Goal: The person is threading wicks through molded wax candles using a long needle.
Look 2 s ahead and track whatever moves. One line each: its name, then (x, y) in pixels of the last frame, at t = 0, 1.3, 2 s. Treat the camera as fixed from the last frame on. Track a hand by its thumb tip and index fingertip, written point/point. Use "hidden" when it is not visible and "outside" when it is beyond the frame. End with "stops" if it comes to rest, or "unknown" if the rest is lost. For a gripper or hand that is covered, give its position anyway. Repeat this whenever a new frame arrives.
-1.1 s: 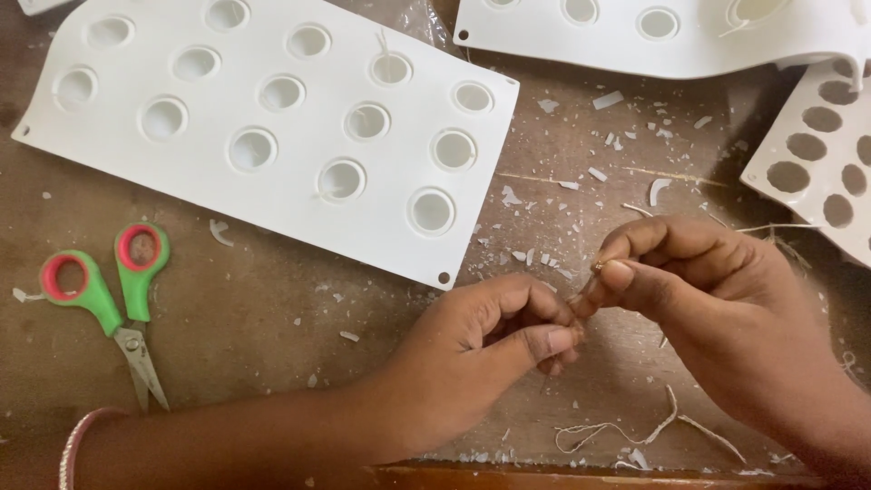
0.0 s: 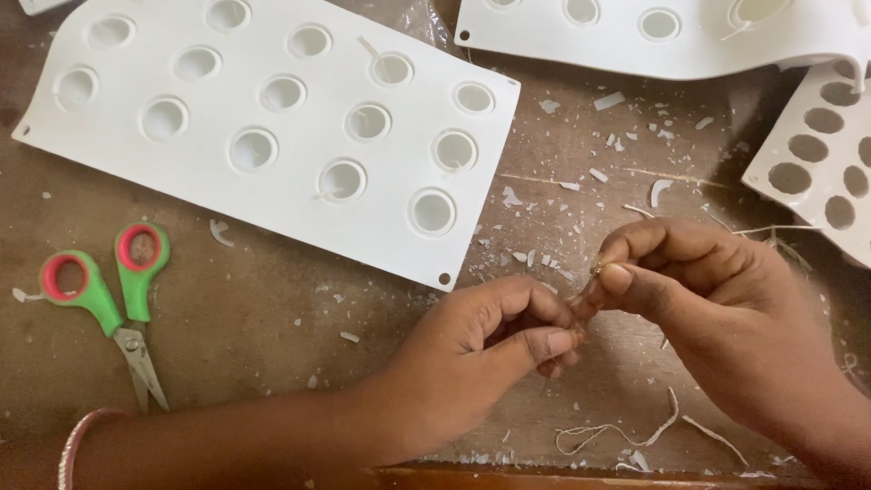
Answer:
left hand: (565, 339)/(574, 344) (563, 338)/(572, 341) (555, 325)/(568, 325)

